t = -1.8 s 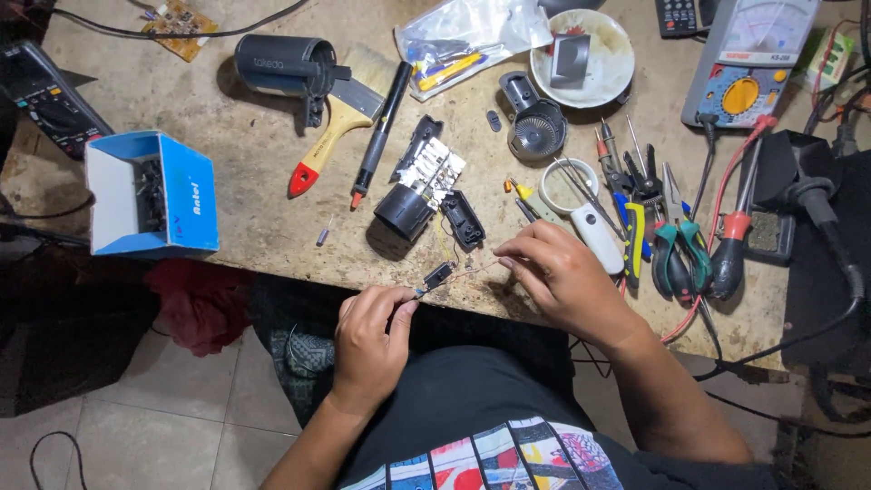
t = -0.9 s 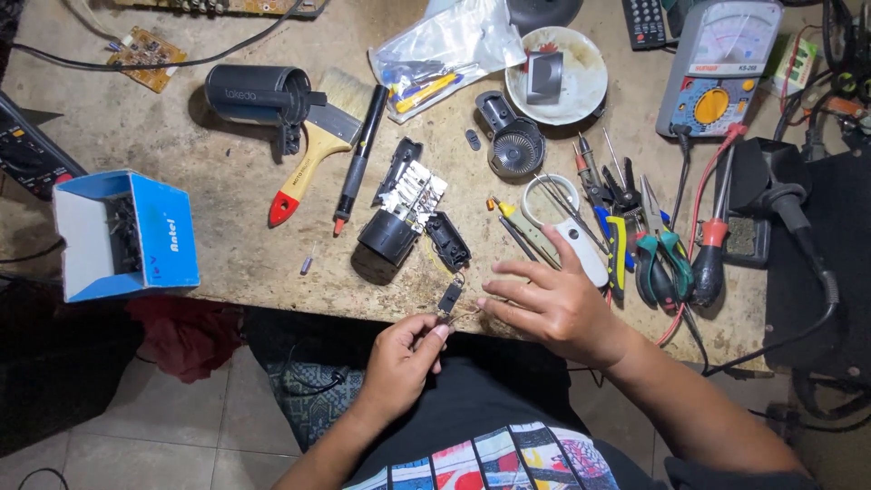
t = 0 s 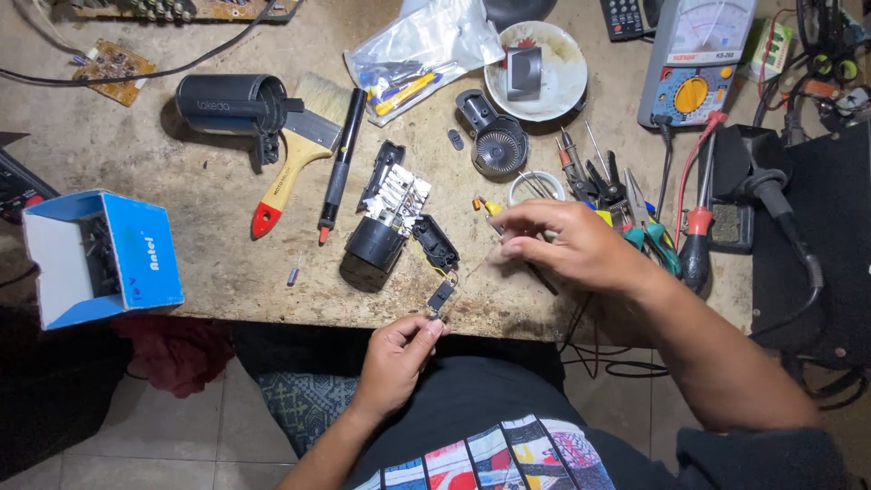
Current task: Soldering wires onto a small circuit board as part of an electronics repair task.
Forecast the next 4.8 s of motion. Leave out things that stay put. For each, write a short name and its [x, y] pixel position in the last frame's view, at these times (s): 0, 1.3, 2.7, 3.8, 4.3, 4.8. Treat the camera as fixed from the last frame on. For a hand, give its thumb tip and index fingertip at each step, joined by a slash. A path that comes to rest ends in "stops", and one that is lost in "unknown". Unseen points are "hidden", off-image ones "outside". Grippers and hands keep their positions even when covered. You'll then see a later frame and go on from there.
thin copper-colored wire: [479, 265] [466, 265] [477, 274] [452, 268] [438, 263] [432, 261]
left hand: [438, 326]/[449, 334] [431, 320]/[444, 322] [441, 317]/[450, 318] [453, 334]/[459, 334] [458, 339]/[468, 325] [455, 331]/[467, 328]
right hand: [507, 244]/[490, 224] [468, 245]/[470, 251] [466, 288]/[457, 290] [447, 262]/[448, 272] [433, 259]/[442, 277] [426, 253]/[434, 269]

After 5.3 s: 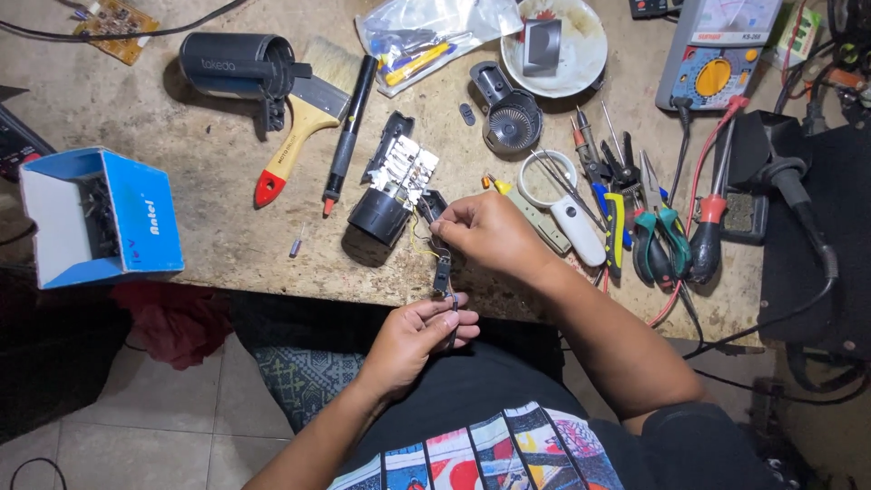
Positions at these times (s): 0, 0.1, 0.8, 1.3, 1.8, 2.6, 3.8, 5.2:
small black switch with wires: [442, 278] [443, 277] [446, 272] [437, 271] [431, 273] [429, 272] [429, 275] [427, 260]
thin copper-colored wire: [438, 238] [439, 237] [443, 240] [445, 235] [448, 233] [448, 223] [477, 243] [488, 231]
left hand: [457, 315]/[466, 297] [457, 315]/[464, 296] [454, 311]/[445, 282] [434, 288]/[440, 288] [431, 287]/[438, 290] [430, 285]/[437, 290] [443, 312]/[424, 307] [429, 298]/[427, 284]
right hand: [444, 225]/[440, 237] [443, 225]/[439, 237] [434, 222]/[443, 240] [438, 218]/[449, 236] [445, 208]/[453, 223] [448, 199]/[453, 216] [491, 217]/[491, 235] [632, 241]/[657, 216]

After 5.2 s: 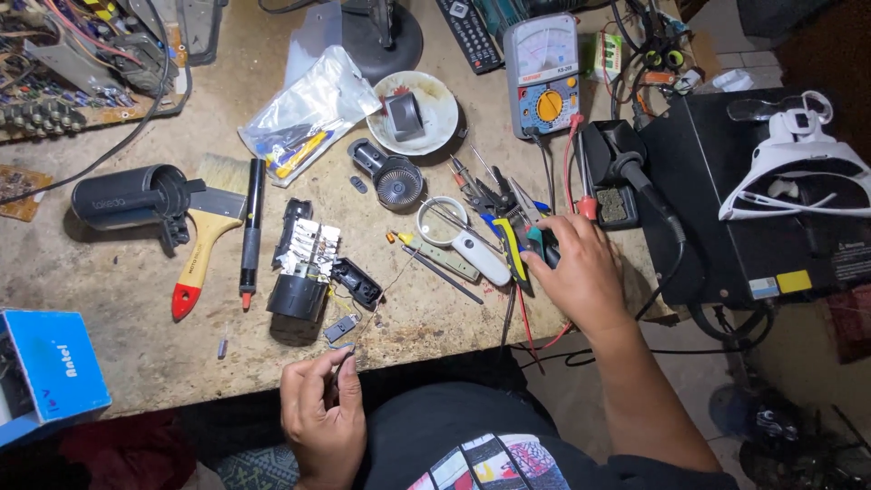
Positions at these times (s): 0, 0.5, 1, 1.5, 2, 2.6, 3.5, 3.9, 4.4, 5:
small black switch with wires: [340, 328] [336, 333] [331, 333] [331, 331] [315, 340] [313, 338] [315, 327] [330, 342] stops
thin copper-colored wire: [391, 286] [369, 288] [366, 286] [372, 291] [352, 300] [335, 289] [324, 266] [353, 298] [351, 297] [347, 306]
blue-handled flush cutters: [491, 223] [491, 223] [491, 223] [491, 223] [491, 223] [485, 211] [478, 195] [480, 257] [482, 310] [492, 305]
green-handled needle-nose pliers: [536, 229] [534, 228] [557, 196] [551, 184] stops
yellow-handled wire stripper: [506, 229] [506, 229] [514, 216] [508, 217] [513, 186] [508, 193] [516, 200] stops
left hand: [350, 363]/[345, 351] [353, 364]/[346, 356] [344, 361]/[340, 355] [343, 368]/[340, 351] [332, 376]/[321, 363] [328, 375]/[324, 359] [335, 360]/[330, 350] [346, 373]/[344, 364] stops
right hand: [526, 257]/[539, 230] [530, 273]/[534, 228] [554, 222]/[555, 186] [495, 229]/[508, 220] [494, 229]/[508, 212] [498, 213]/[506, 201] [521, 173]/[518, 164] [540, 195]/[533, 197] [526, 236]/[499, 250] [464, 296]/[505, 279]

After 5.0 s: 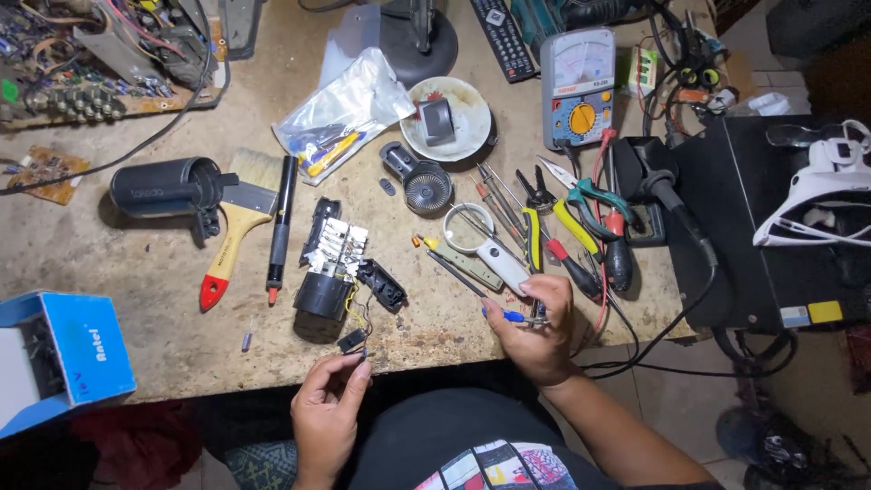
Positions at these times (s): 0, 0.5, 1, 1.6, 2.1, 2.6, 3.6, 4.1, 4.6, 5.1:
thin copper-colored wire: [369, 306] [371, 320] [380, 298] [386, 305] [391, 307] [381, 303] [412, 324] [414, 325] [413, 322] [411, 317]
blue-handled flush cutters: [520, 317] [502, 298] [418, 367] [372, 355] [373, 355] [370, 357] [386, 344] [390, 349] [392, 351] [392, 355]
left hand: [366, 369]/[363, 359] [368, 367]/[362, 361] [362, 367]/[358, 356] [350, 373]/[345, 364] [350, 373]/[344, 362] [351, 372]/[346, 363] [359, 366]/[361, 357] stops
right hand: [486, 304]/[530, 290] [493, 298]/[525, 247] [431, 372]/[408, 338] [403, 364]/[372, 334] [398, 368]/[371, 334] [393, 358]/[369, 332] [424, 347]/[378, 331] [424, 359]/[380, 336] [416, 365]/[380, 339] [416, 360]/[382, 342]

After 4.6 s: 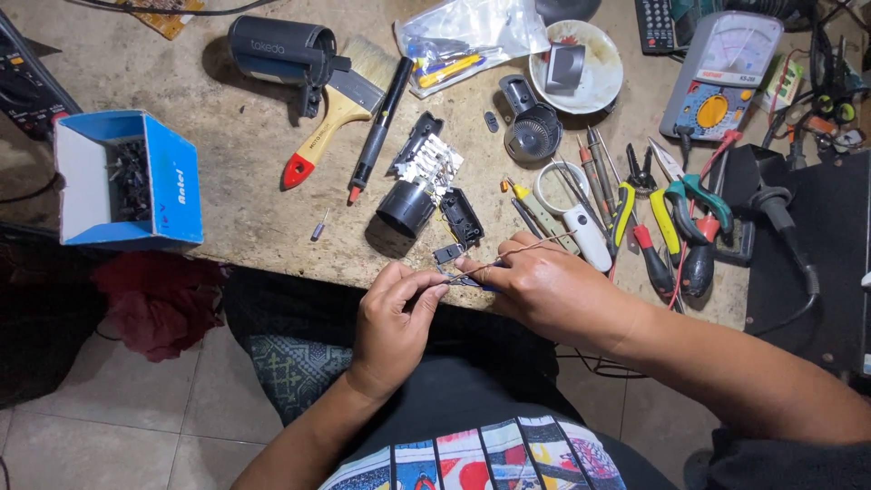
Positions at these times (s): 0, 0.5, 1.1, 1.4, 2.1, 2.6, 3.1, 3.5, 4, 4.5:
small black switch with wires: [448, 253] [451, 253] [439, 255] [438, 256] [434, 262] [430, 259] [446, 256] [452, 253] [451, 247] [442, 251]
thin copper-colored wire: [509, 255] [507, 250] [472, 217] [464, 219] [444, 231] [396, 264] [390, 269] [381, 268] [378, 267] [390, 265]
blue-handled flush cutters: [482, 276] [481, 280] [510, 267] [523, 261] [537, 275] stops
left hand: [444, 282]/[447, 276] [444, 282]/[445, 276] [442, 287]/[444, 280] [445, 287]/[443, 277] [449, 288]/[444, 275] [425, 276]/[430, 282] [413, 276]/[417, 281] [402, 276]/[410, 280] [402, 267]/[410, 268] [449, 277]/[444, 271]
right hand: [490, 300]/[460, 264] [494, 294]/[463, 268] [531, 283]/[513, 249] [511, 285]/[508, 248] [445, 283]/[438, 285] [444, 277]/[440, 283] [452, 268]/[454, 281] [455, 266]/[457, 281] [454, 260]/[448, 264] [459, 268]/[459, 258]

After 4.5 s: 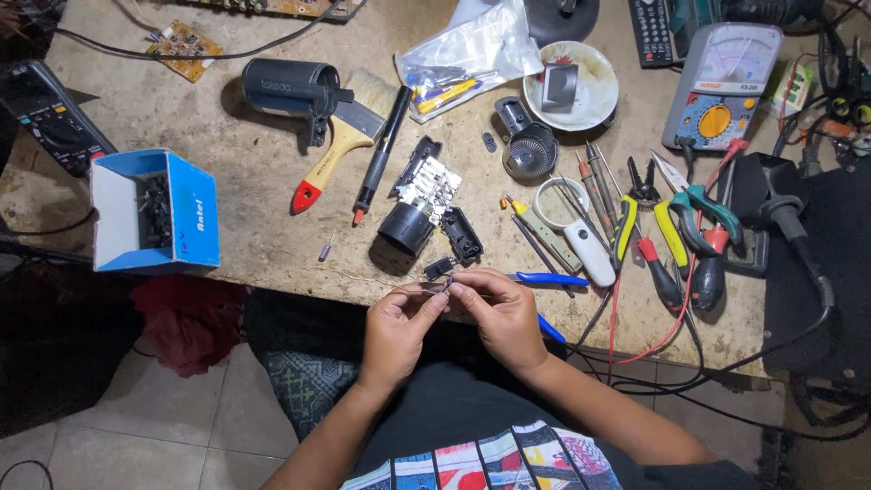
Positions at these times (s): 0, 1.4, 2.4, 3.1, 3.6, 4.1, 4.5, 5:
small black switch with wires: [438, 268] [423, 266] [412, 263] [426, 273] [408, 280] [416, 272] [424, 257] [427, 255]
thin copper-colored wire: [388, 283] [382, 271] [360, 265] [418, 218] [391, 287] [356, 296] [391, 275] [370, 257]
blue-handled flush cutters: [542, 290] [542, 290] [542, 290] [542, 290] [542, 290] [524, 290] [503, 310] [488, 316]
left hand: [446, 294]/[442, 288] [431, 277]/[434, 280] [424, 269]/[424, 269] [440, 301]/[432, 277] [428, 282]/[425, 275] [431, 322]/[429, 288] [430, 302]/[422, 272] [428, 299]/[419, 278]
right hand: [453, 285]/[454, 275] [437, 286]/[430, 282] [433, 290]/[436, 294] [438, 294]/[439, 295] [440, 305]/[448, 306] [516, 313]/[533, 301] [503, 326]/[502, 313] [482, 330]/[471, 285]

